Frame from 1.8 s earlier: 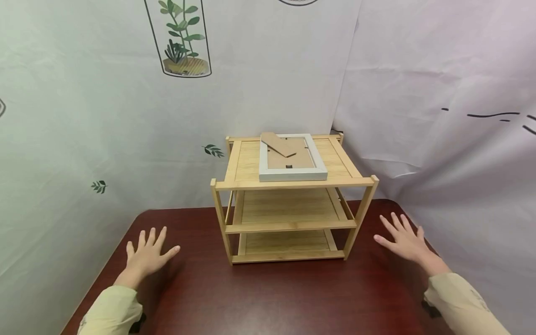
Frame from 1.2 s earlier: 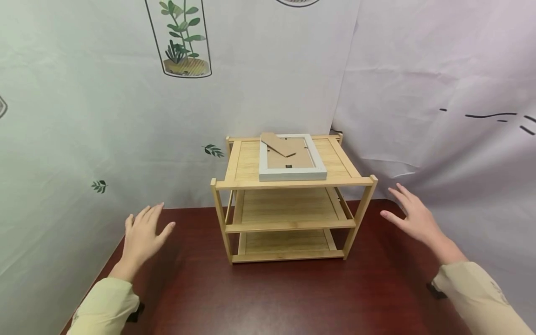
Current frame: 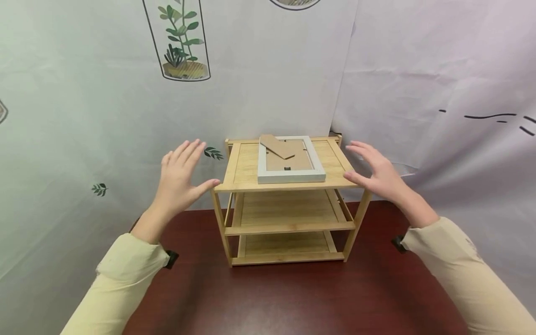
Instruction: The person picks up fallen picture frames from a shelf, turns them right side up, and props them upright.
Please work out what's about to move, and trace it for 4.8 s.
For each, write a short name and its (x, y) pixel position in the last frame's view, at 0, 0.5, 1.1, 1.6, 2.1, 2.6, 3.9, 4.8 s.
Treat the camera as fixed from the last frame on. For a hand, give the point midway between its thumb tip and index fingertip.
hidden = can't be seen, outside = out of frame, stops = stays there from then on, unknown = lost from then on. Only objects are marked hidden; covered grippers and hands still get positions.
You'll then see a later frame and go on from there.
pale green picture frame: (288, 157) (288, 157) (288, 157) (288, 157) (288, 158) (288, 158) (288, 153) (292, 138)
left hand: (205, 162) (235, 157) (250, 166) (258, 173) (257, 177) (257, 172) (255, 160) (251, 142)
right hand: (345, 161) (323, 155) (315, 155) (314, 160) (312, 164) (312, 169) (315, 162) (321, 145)

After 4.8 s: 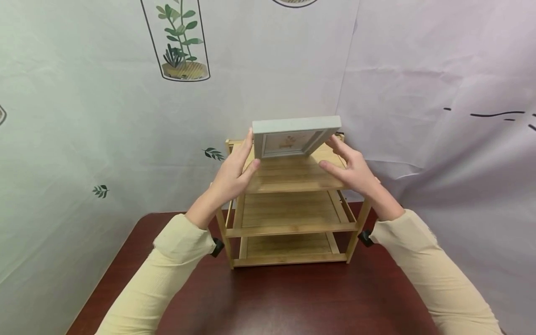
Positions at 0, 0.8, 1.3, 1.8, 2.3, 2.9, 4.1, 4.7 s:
pale green picture frame: (292, 138) (290, 132) (288, 128) (286, 124) (285, 123) (285, 124) (287, 126) (295, 126)
left hand: (251, 143) (248, 128) (248, 119) (249, 124) (250, 131) (251, 133) (263, 147) (277, 149)
right hand: (322, 145) (322, 133) (319, 126) (315, 127) (314, 130) (314, 130) (310, 134) (308, 135)

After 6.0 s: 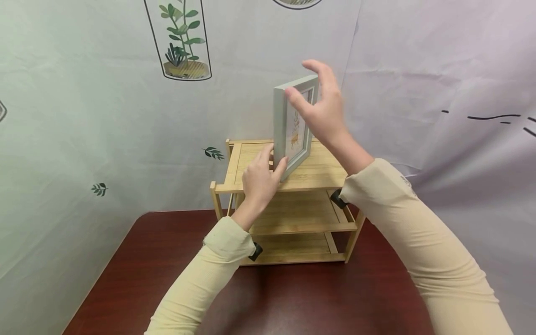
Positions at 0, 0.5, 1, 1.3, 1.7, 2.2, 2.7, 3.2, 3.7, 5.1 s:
pale green picture frame: (296, 126) (295, 127) (295, 127) (295, 126) (295, 127) (294, 126) (292, 126) (285, 127) (278, 127) (276, 126)
left hand: (279, 150) (278, 151) (278, 152) (279, 153) (272, 153) (270, 153) (256, 143) (246, 141) (241, 148) (243, 139)
right hand: (292, 73) (267, 93) (268, 92) (270, 92) (270, 92) (269, 92) (268, 91) (257, 92) (243, 96) (285, 87)

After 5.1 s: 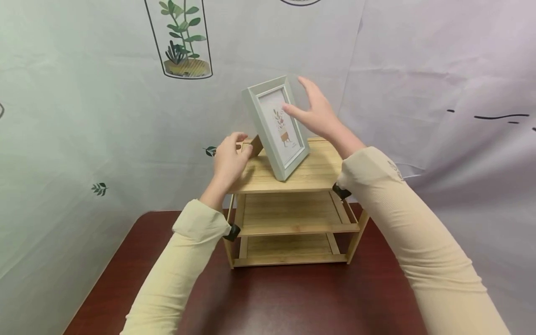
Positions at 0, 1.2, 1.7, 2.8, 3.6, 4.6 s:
pale green picture frame: (278, 126) (279, 126) (282, 126) (288, 129) stops
left hand: (245, 138) (265, 140) (259, 140) (253, 138) stops
right hand: (288, 86) (294, 123) (305, 129) (317, 144) (319, 146) (321, 143)

